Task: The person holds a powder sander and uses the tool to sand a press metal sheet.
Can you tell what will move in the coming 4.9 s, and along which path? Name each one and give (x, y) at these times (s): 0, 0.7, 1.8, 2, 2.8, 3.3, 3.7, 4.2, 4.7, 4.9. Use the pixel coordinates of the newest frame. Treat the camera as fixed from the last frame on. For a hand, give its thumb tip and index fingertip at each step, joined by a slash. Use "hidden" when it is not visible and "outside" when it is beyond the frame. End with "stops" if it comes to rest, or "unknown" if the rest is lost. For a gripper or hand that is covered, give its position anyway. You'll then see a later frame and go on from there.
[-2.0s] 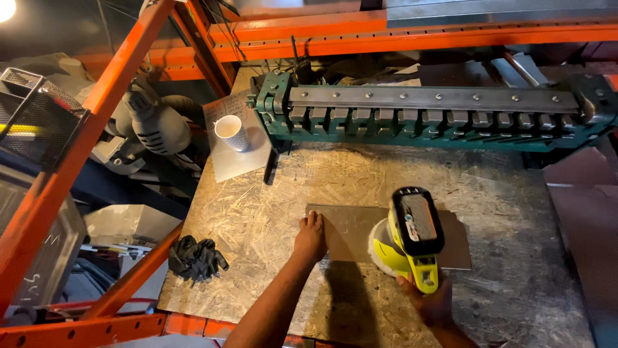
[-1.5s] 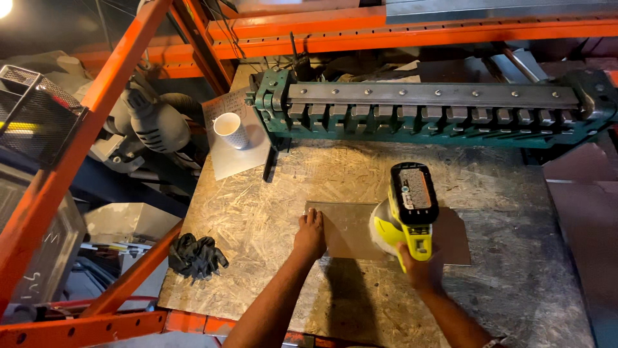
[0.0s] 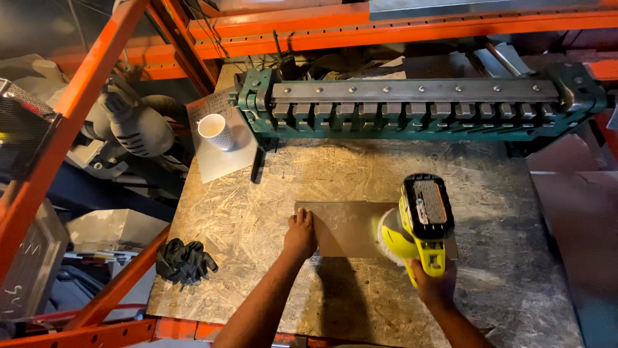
yellow-green cordless power sander: (418, 228) (431, 232) (449, 233) (446, 224) (419, 216) (417, 204) (411, 221) (394, 216) (376, 230) (370, 212)
right hand: (410, 260)/(418, 263) (424, 266)/(430, 275) (440, 265)/(442, 274) (433, 254)/(437, 265) (408, 250)/(416, 249) (412, 231)/(420, 232) (398, 254)/(403, 262) (384, 249)/(389, 254) (371, 268)/(378, 263) (359, 247)/(368, 239)

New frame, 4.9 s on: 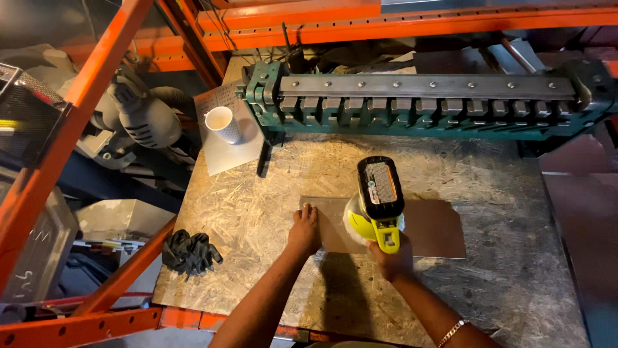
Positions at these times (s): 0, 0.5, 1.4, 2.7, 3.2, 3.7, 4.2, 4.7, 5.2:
yellow-green cordless power sander: (377, 208) (373, 223) (365, 212) (351, 200) (341, 222) (337, 212) (330, 208) (327, 212) (321, 200)
left hand: (315, 238)/(312, 209) (320, 242)/(314, 208) (326, 219)/(330, 218) (356, 224)/(353, 229) (347, 251)/(342, 255) (344, 236)/(341, 241) (333, 235)/(332, 237) (333, 236)/(330, 243) (322, 224)/(324, 233)
right hand: (365, 243)/(374, 235) (368, 263)/(384, 253) (389, 250)/(389, 228) (420, 246)/(424, 221) (420, 249)/(424, 222) (420, 247)/(423, 222) (419, 252)/(426, 220) (417, 243)/(426, 222) (422, 249)/(427, 226)

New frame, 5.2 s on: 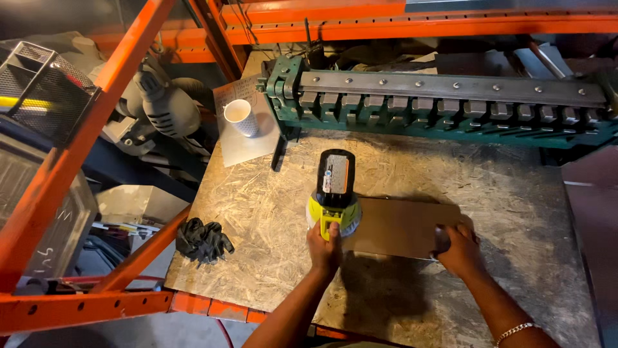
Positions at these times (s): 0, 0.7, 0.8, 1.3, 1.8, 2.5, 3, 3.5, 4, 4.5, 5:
yellow-green cordless power sander: (334, 198) (326, 230) (326, 226) (336, 196) (352, 227) (356, 210) (368, 211) (378, 220) (390, 205) (403, 219) (399, 223)
left hand: (334, 222)/(335, 231) (325, 262)/(325, 272) (326, 257)/(326, 271) (343, 217)/(345, 226) (360, 259)/(356, 261) (364, 237)/(362, 243) (372, 240)/(374, 247) (382, 251)/(385, 256) (399, 234)/(393, 244) (408, 251)/(407, 257) (339, 239)/(333, 210)
right hand: (433, 254)/(440, 231) (428, 259)/(437, 227) (429, 256)/(436, 226) (431, 252)/(440, 232) (431, 246)/(438, 226) (432, 254)/(437, 227) (428, 255)/(436, 225) (429, 254)/(438, 225) (433, 256)/(440, 229) (438, 237)/(434, 234) (386, 255)/(383, 260)

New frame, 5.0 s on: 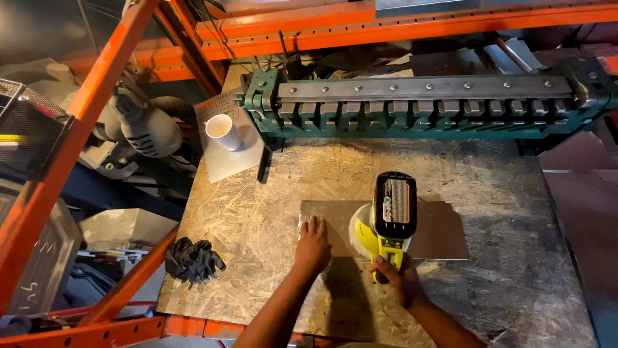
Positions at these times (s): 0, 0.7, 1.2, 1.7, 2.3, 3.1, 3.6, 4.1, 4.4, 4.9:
yellow-green cordless power sander: (388, 225) (398, 225) (411, 238) (417, 209) (428, 222) (438, 219) (446, 221) (459, 222) (478, 243) (459, 234)
right hand: (377, 259)/(375, 264) (399, 254)/(404, 272) (411, 272)/(413, 292) (417, 234)/(417, 247) (426, 249)/(426, 257) (445, 248)/(443, 257) (446, 248)/(447, 259) (465, 249)/(462, 263) (484, 276)/(477, 288) (478, 265)/(455, 272)

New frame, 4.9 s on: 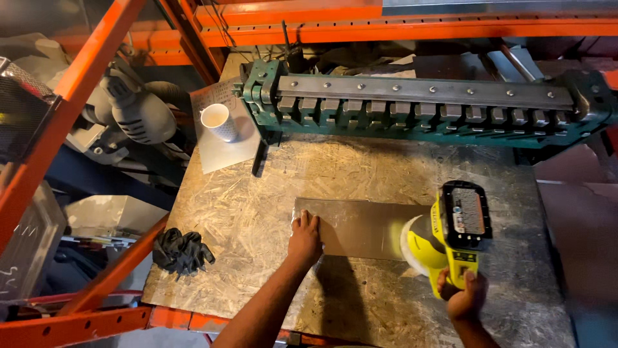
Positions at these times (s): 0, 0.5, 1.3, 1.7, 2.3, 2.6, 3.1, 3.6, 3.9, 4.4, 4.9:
yellow-green cordless power sander: (451, 239) (440, 240) (395, 237) (454, 247) (405, 218) (372, 215) (342, 224) (430, 224) (442, 222) (384, 220) (350, 219)
left hand: (323, 246)/(317, 218) (323, 246)/(315, 218) (322, 245)/(316, 219) (321, 246)/(316, 217) (321, 246)/(316, 219) (305, 235)/(307, 212) (300, 232)/(299, 202) (309, 244)/(306, 207) (309, 241)/(306, 207) (305, 241)/(302, 206) (343, 242)/(339, 228)
right hand: (468, 271)/(445, 276) (458, 274)/(444, 274) (408, 266)/(411, 278) (462, 281)/(449, 293) (412, 244)/(409, 251) (376, 243)/(379, 246) (359, 254)/(358, 258) (442, 253)/(432, 263) (446, 247)/(437, 255) (393, 247)/(392, 256) (354, 248)/(346, 244)

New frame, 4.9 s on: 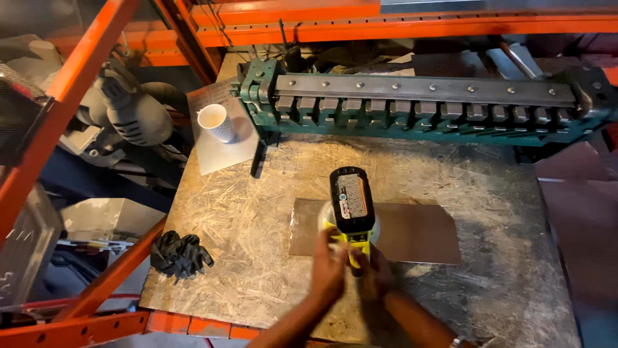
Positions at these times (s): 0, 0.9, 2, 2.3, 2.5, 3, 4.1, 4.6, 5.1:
yellow-green cordless power sander: (351, 219) (359, 217) (326, 221) (358, 221) (368, 212) (338, 212) (312, 233) (320, 203) (309, 233)
left hand: (345, 243)/(340, 229) (357, 246)/(360, 257) (334, 250)/(335, 260) (364, 252)/(364, 262) (377, 242)/(370, 257) (332, 243)/(341, 250) (309, 262)/(312, 280) (328, 226)/(333, 237) (306, 264)/(313, 277)
right hand: (356, 249)/(347, 245) (421, 241)/(425, 221) (425, 247)/(425, 222) (424, 241)/(425, 221) (425, 250)/(427, 220) (424, 248)/(422, 221) (425, 253)/(422, 222) (430, 252)/(428, 238) (429, 254)/(423, 222)

